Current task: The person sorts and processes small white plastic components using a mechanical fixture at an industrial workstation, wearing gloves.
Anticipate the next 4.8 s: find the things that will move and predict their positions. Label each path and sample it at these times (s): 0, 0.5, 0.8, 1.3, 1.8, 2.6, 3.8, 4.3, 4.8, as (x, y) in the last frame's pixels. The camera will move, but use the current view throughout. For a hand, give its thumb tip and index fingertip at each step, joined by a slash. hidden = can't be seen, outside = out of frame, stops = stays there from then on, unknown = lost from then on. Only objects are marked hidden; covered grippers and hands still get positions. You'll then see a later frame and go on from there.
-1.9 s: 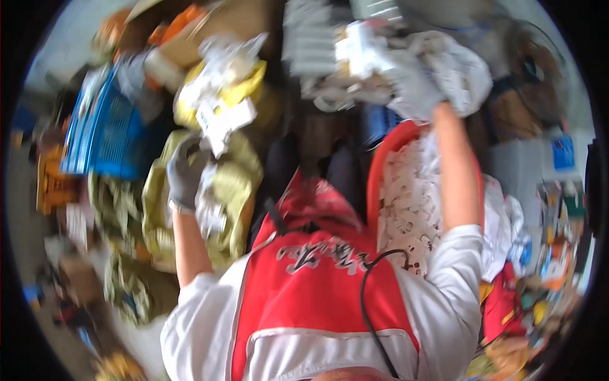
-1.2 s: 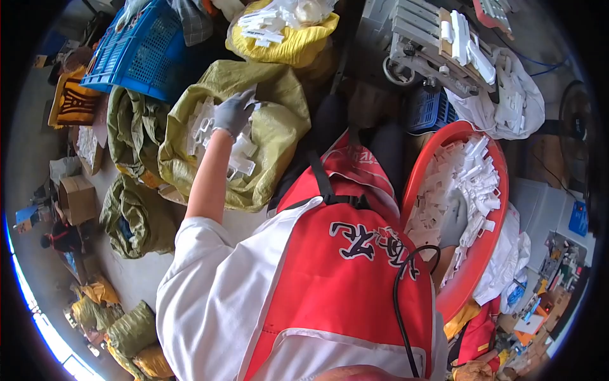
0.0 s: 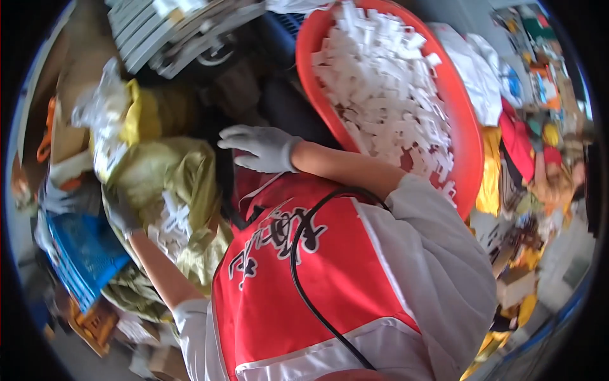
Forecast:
white plastic toy gun shell: hidden hidden hidden hidden (381, 109) (358, 23) outside stops
white plastic toy gun shell: hidden hidden hidden hidden hidden hidden hidden (353, 65) (369, 72)
yellow-green woven sack: (171, 205) (169, 217) (169, 217) (174, 231) (178, 220) (171, 215) (171, 215) (179, 221) (174, 223)
left hand: (117, 191)/(105, 187) (156, 174)/(150, 164) (170, 171)/(164, 161) (179, 173)/(173, 164) (223, 243)/(222, 239) (169, 15)/outside (147, 225)/(142, 218) (226, 209)/(220, 204) (153, 138)/(144, 125)
right hand: (240, 159)/(227, 143) (359, 72)/(367, 59) (359, 69)/(363, 59) (385, 109)/(382, 95) (392, 116)/(383, 103) (382, 48)/(377, 30) (351, 64)/(351, 55) (362, 73)/(362, 62) (381, 87)/(379, 73)

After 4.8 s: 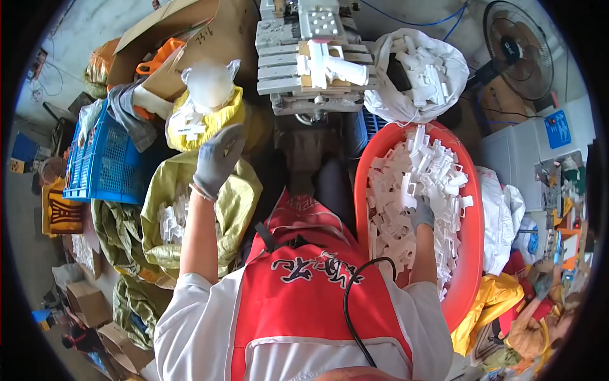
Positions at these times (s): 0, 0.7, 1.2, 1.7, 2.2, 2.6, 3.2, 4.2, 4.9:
white plastic toy gun shell: (331, 66) (331, 66) (223, 117) hidden hidden hidden hidden hidden hidden
white plastic toy gun shell: (410, 191) (410, 158) (337, 64) (332, 65) (332, 65) (332, 65) (332, 65) (262, 83) hidden
white plastic toy gun shell: hidden hidden hidden hidden hidden (396, 190) (398, 179) (356, 69) (318, 57)
left hand: (241, 142)/(241, 128) (304, 71)/(301, 51) (207, 142)/(201, 131) (161, 204)/(158, 199) (209, 186)/(209, 178) (219, 181)/(220, 174) (262, 90)/(263, 77) (237, 108)/(232, 91) (168, 198)/(166, 194)
right hand: (413, 208)/(418, 195) (419, 184)/(422, 172) (363, 83)/(356, 67) (397, 149)/(397, 146) (389, 202)/(389, 192) (396, 206)/(403, 193) (408, 197)/(411, 184) (388, 90)/(383, 75) (407, 181)/(408, 179)

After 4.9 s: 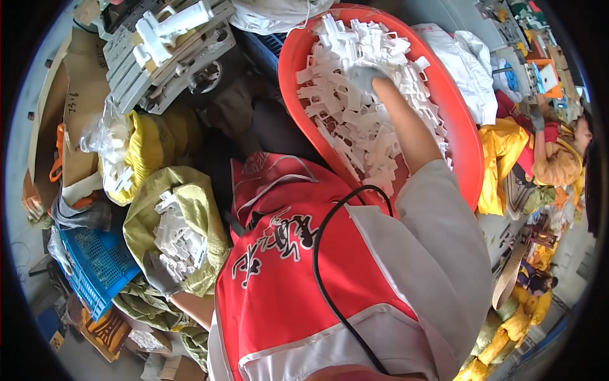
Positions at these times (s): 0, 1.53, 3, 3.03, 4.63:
white plastic toy gun shell: (167, 31) (167, 31) (142, 189) (144, 196) hidden
left hand: (152, 254)/(148, 250) (179, 192)/(176, 185) (149, 222)/(137, 215) (150, 226)/(139, 219) (127, 123)/(121, 112)
right hand: (344, 77)/(345, 74) (323, 113)/(321, 98) (225, 18)/(213, 21) (235, 16)/(224, 23) (351, 96)/(340, 95)

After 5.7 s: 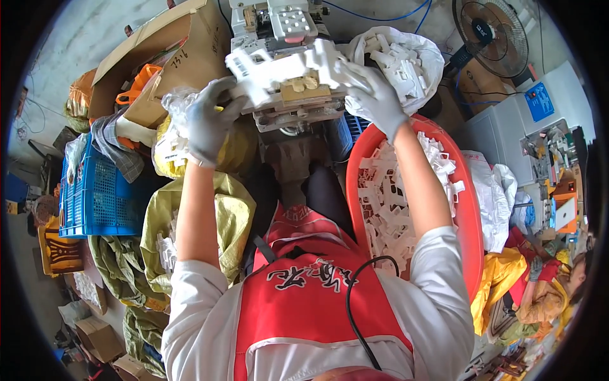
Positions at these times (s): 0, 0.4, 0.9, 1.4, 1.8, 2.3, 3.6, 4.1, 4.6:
white plastic toy gun shell: (264, 74) (194, 193) hidden hidden hidden hidden hidden hidden hidden
white plastic toy gun shell: (333, 68) (304, 74) (310, 76) (310, 76) (310, 76) (310, 76) hidden hidden hidden
white plastic toy gun shell: hidden hidden hidden hidden hidden (384, 188) (300, 74) (310, 79) (310, 79)
left hand: (242, 99)/(233, 83) (183, 213)/(177, 204) (204, 208)/(203, 198) (209, 207)/(209, 200) (223, 202)/(224, 193) (237, 150)/(236, 138) (169, 237)/(165, 234) (203, 203)/(201, 195) (208, 210)/(207, 203)
right hand: (351, 91)/(349, 67) (346, 85)/(342, 70) (353, 195)/(354, 183) (395, 186)/(399, 181) (382, 198)/(388, 189) (382, 201)/(387, 186) (329, 91)/(316, 78) (391, 219)/(393, 206) (383, 194)/(387, 182)

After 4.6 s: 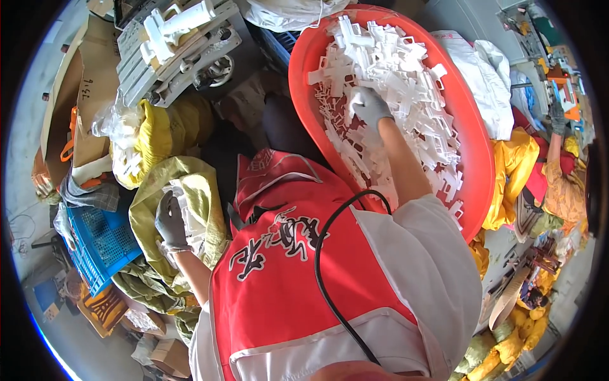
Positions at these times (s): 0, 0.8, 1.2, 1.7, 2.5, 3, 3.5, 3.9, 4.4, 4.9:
white plastic toy gun shell: (172, 30) (172, 30) (172, 30) (127, 104) hidden hidden hidden hidden hidden hidden
white plastic toy gun shell: (357, 101) (338, 69) (338, 56) (189, 12) (179, 25) (179, 25) (179, 25) (179, 25) (179, 25) (135, 84)
white plastic toy gun shell: hidden hidden hidden hidden hidden hidden (371, 142) (372, 136) (358, 78) (198, 7)
left hand: (174, 199)/(171, 192) (138, 101)/(129, 89) (165, 53)/(153, 35) (134, 134)/(119, 125) (152, 213)/(150, 208) (170, 178)/(169, 171) (169, 173)/(166, 163) (155, 145)/(151, 134) (163, 53)/(151, 37) (135, 117)/(122, 108)
right hand: (355, 104)/(354, 90) (363, 89)/(363, 74) (369, 81)/(367, 65) (234, 10)/outside (426, 136)/(435, 133) (393, 155)/(401, 154) (382, 156)/(384, 146) (384, 139)/(376, 137) (376, 100)/(369, 87) (238, 13)/outside

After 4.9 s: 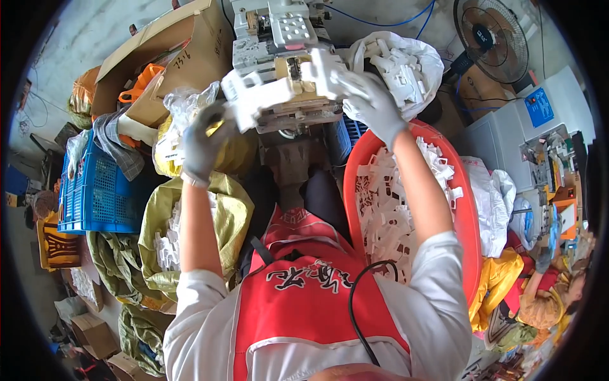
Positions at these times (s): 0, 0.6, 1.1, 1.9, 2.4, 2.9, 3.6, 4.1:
white plastic toy gun shell: (332, 75) (309, 79) (309, 79) (309, 79) (309, 79) (309, 80) (179, 218) hidden
white plastic toy gun shell: hidden hidden hidden hidden (394, 183) (409, 148) (312, 79) (310, 81)
left hand: (231, 122)/(224, 106) (157, 220)/(155, 215) (205, 196)/(203, 188) (220, 197)/(221, 189) (243, 123)/(243, 111) (283, 87)/(281, 69) (161, 233)/(156, 227) (185, 197)/(183, 190)
right hand: (351, 96)/(348, 75) (387, 153)/(384, 143) (389, 242)/(399, 238) (389, 242)/(397, 224) (400, 192)/(394, 191) (414, 164)/(409, 152) (345, 90)/(343, 67) (396, 226)/(401, 223)

